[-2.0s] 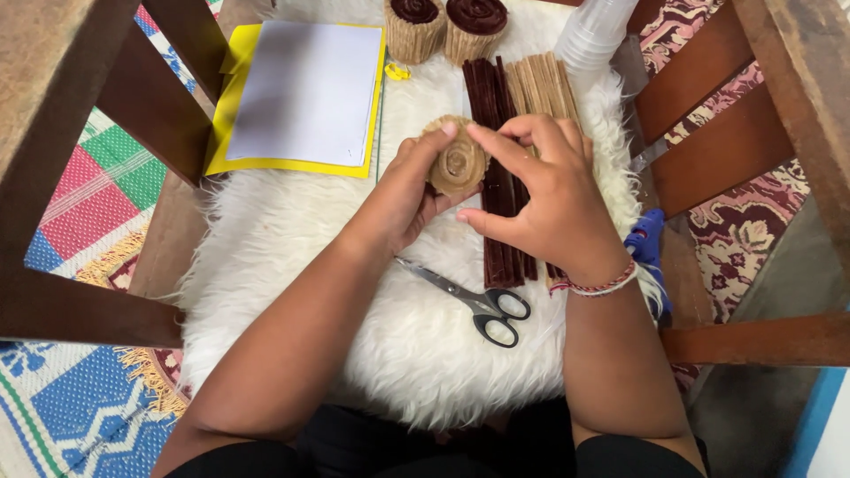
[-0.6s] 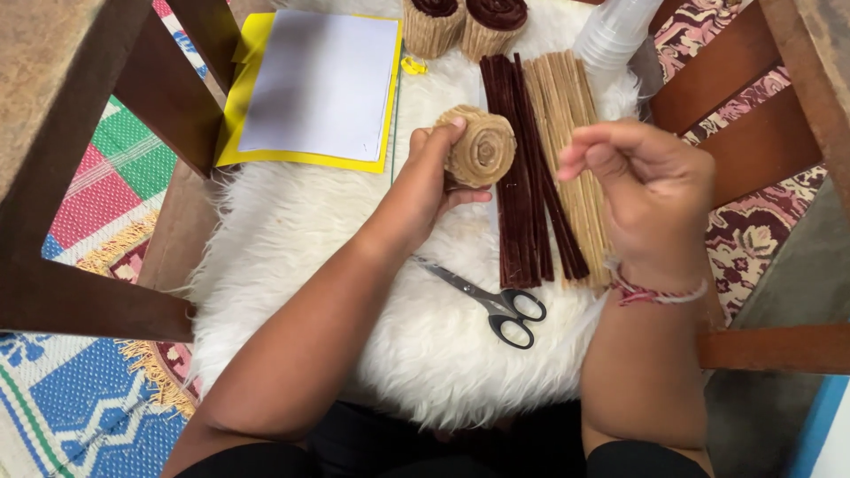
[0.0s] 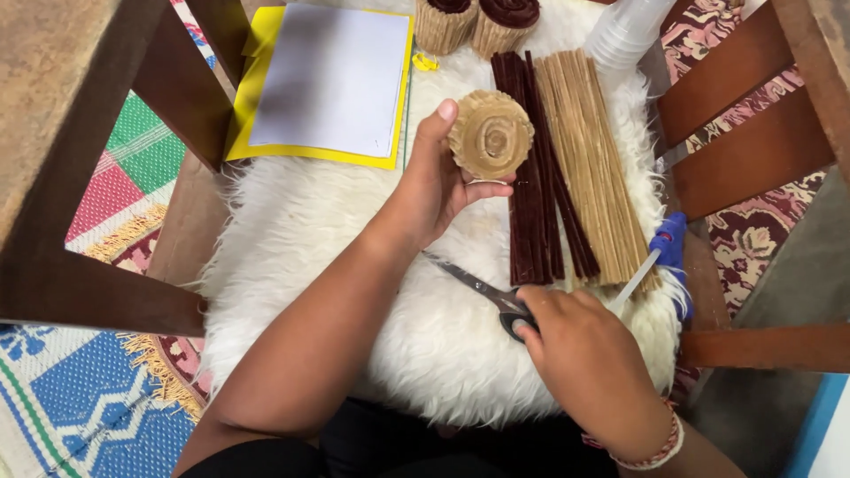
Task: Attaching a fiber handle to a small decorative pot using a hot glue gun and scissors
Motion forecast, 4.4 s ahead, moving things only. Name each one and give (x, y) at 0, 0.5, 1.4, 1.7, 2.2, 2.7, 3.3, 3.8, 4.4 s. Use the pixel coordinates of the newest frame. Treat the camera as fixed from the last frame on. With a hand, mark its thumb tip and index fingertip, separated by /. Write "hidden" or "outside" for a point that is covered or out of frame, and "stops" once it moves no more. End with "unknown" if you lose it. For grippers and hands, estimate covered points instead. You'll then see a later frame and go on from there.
black-handled scissors: (499, 297) (574, 303) (620, 189) (610, 224) (578, 223) (568, 231) (551, 250) (566, 254) (556, 236)
left hand: (448, 107)/(503, 114) (442, 102)/(502, 102) (436, 98)/(509, 113) (408, 86)/(501, 112) (406, 87)/(512, 125) (416, 88)/(518, 123) (424, 97)/(517, 107) (419, 91)/(521, 127) (427, 94)/(522, 121)
right hand: (519, 333)/(521, 303) (613, 349)/(606, 291) (604, 233)/(640, 186) (587, 269)/(629, 225) (590, 255)/(603, 232) (552, 272)/(595, 233) (549, 300)/(565, 255) (551, 305)/(579, 254) (590, 257)/(591, 249)

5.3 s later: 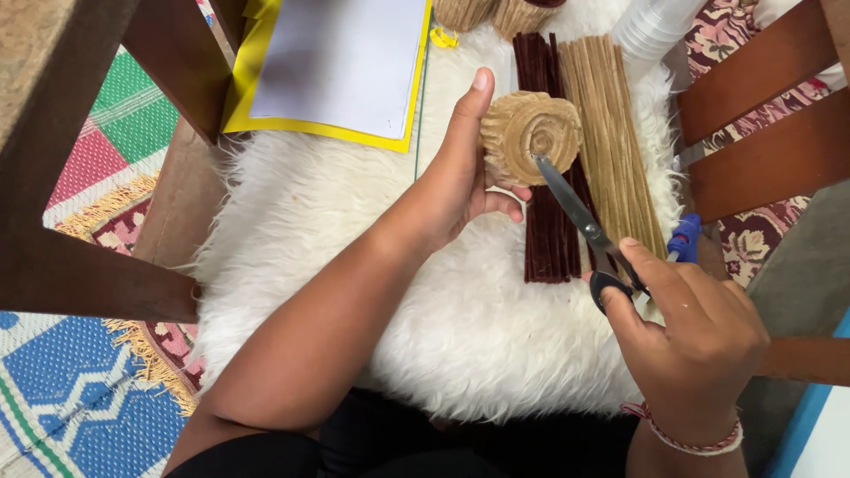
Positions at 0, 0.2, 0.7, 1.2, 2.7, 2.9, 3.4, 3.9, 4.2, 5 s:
small tan pipe-cleaner pot: (531, 137) (533, 138) (529, 135) (488, 99) (513, 116) (511, 114) (498, 130) stops
black-handled scissors: (594, 235) (590, 235) (693, 230) (527, 225) (491, 239) stops
left hand: (483, 74)/(555, 134) (487, 77)/(550, 140) (481, 74)/(553, 126) (436, 49)/(499, 86) (472, 65)/(537, 94) (463, 60)/(539, 98) (475, 75)/(485, 80) (438, 66)/(449, 115) (460, 75)/(467, 96) (491, 8)/(487, 53)
right hand: (626, 265)/(630, 250) (626, 264)/(626, 249) (665, 254)/(703, 245) (512, 267)/(553, 283) (490, 185)/(562, 32) (491, 156)/(559, 33) (480, 172)/(526, 66) (643, 150)/(636, 173) (651, 145)/(640, 169) (645, 149)/(648, 161)

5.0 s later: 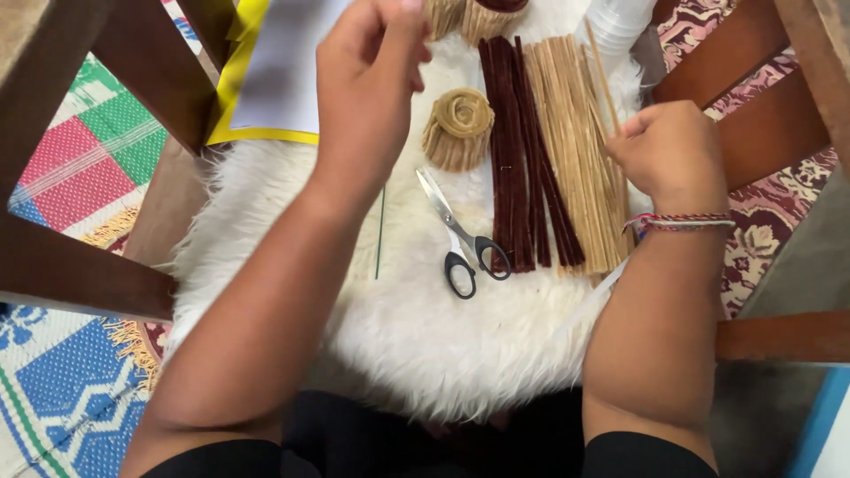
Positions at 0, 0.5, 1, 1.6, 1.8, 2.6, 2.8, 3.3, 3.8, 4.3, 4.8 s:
single tan pipe cleaner: (615, 122) (552, 84) (451, 23) (566, 30) (564, 73) (554, 91) (540, 97) (533, 109) (525, 113) (628, 85) (645, 75)
left hand: (414, 3)/(420, 46) (460, 10)/(460, 9) outside outside/(395, 6) outside (525, 95)/(546, 74) (524, 96)/(541, 77) (536, 106)/(533, 90) (497, 75)/(502, 93) outside/(348, 35) (409, 17)/(415, 71)
right hand: (613, 140)/(617, 152) (655, 36)/(624, 33) (632, 63)/(614, 49) (758, 61)/(755, 56) (786, 75)/(786, 63) (593, 83)/(573, 84) (596, 73)/(572, 77) (587, 80)/(559, 92) (572, 91)/(551, 98) (708, 39)/(684, 55) (766, 48)/(747, 50)

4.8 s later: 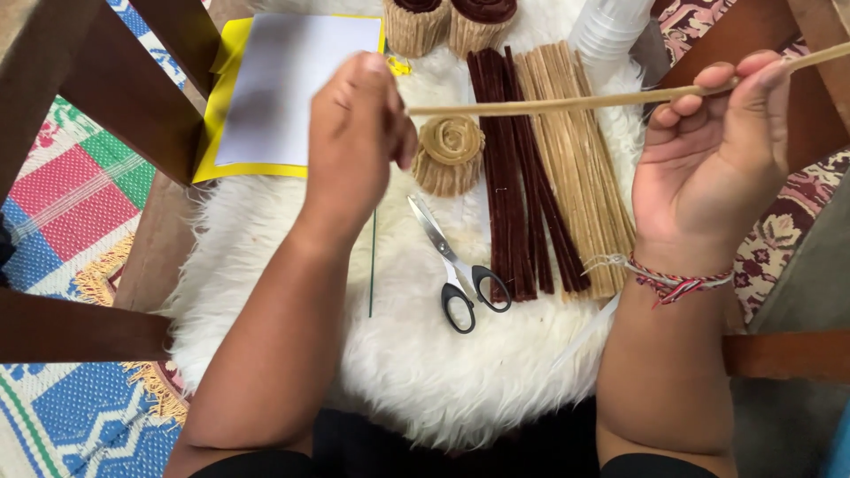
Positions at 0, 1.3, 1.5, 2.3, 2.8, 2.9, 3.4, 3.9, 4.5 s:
single tan pipe cleaner: (637, 98) (629, 111) (627, 108) (503, 137) (527, 157) (529, 161) (525, 160) stops
left hand: (375, 61)/(387, 114) (401, 63)/(358, 110) (395, 90)/(377, 31) (490, 147)/(488, 131) (480, 131)/(503, 144) (467, 128)/(489, 143) (441, 100)/(451, 129) (387, 83)/(386, 127) (404, 100)/(358, 139)
right hand: (770, 68)/(749, 71) (767, 68)/(740, 66) (759, 66)/(733, 68) (542, 139)/(537, 106) (567, 126)/(544, 118) (572, 121)/(546, 123) (618, 102)/(594, 122) (629, 110)/(609, 130) (643, 99)/(619, 131)

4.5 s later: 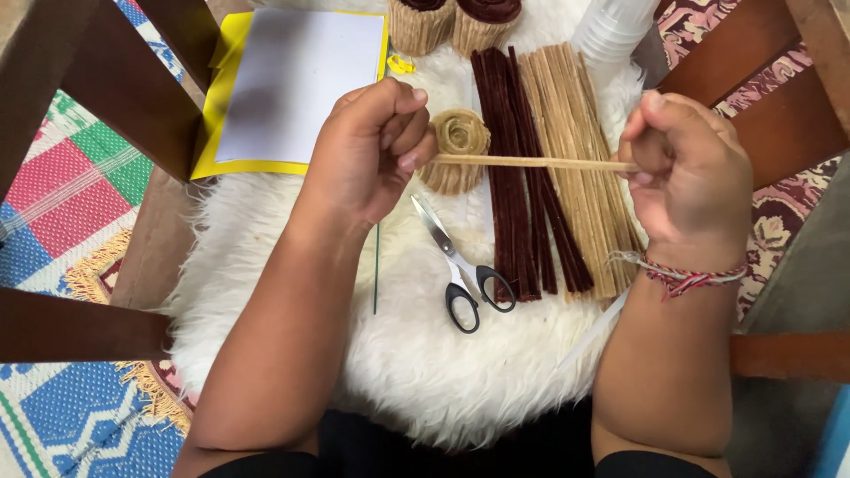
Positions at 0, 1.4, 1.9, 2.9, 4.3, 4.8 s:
small tan pipe-cleaner pot: (454, 151) (465, 136) (488, 113) (491, 125) (524, 132) (526, 130)
single tan pipe cleaner: (534, 162) (663, 229) (517, 266) (640, 207) (658, 205) (602, 274)
left hand: (418, 98)/(370, 137) (472, 180)/(454, 114) (489, 151)/(483, 75) (515, 147)/(516, 91) (533, 172)/(533, 105) (546, 172)/(525, 97)
right hand: (655, 100)/(630, 132) (768, 93)/(736, 78) (565, 128)/(563, 126) (548, 136)/(556, 120) (570, 136)/(563, 119) (562, 138)/(565, 114)

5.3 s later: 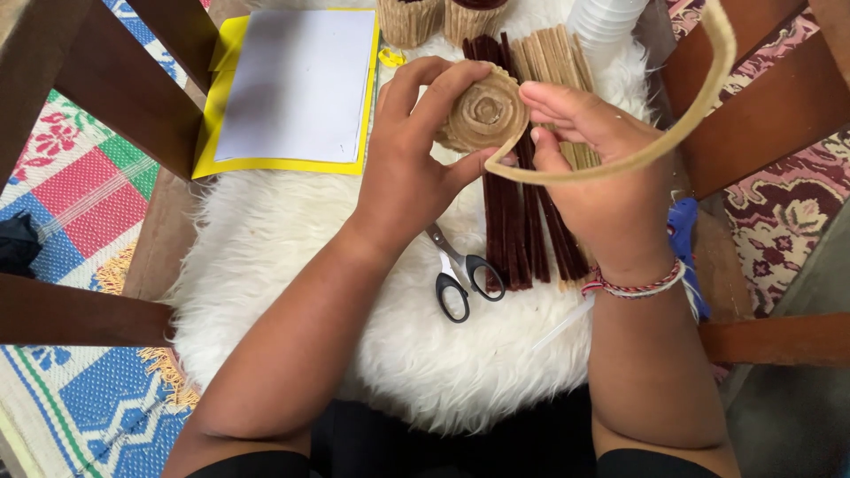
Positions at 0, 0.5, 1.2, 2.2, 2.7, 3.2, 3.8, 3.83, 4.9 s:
small tan pipe-cleaner pot: (482, 110) (476, 118) (477, 128) (488, 125) (482, 129) (469, 137) (464, 143) (464, 143) (467, 137)
single tan pipe cleaner: (584, 175) (572, 102) (544, 93) (423, 90) (443, 82) (451, 59) (455, 69) (455, 66) (440, 59)
left hand: (511, 145)/(482, 71) (517, 163)/(480, 79) (515, 175)/(485, 89) (475, 134)/(491, 78) (454, 114)/(483, 81) (447, 104)/(466, 91) (446, 110)/(461, 104) (445, 110)/(459, 107) (438, 108)/(446, 106)
right hand: (535, 129)/(526, 86) (526, 134)/(505, 129) (522, 136)/(499, 146) (528, 138)/(510, 146) (522, 143)/(503, 154) (502, 156)/(488, 165) (499, 161)/(486, 170) (497, 161)/(486, 169) (514, 145)/(514, 114)

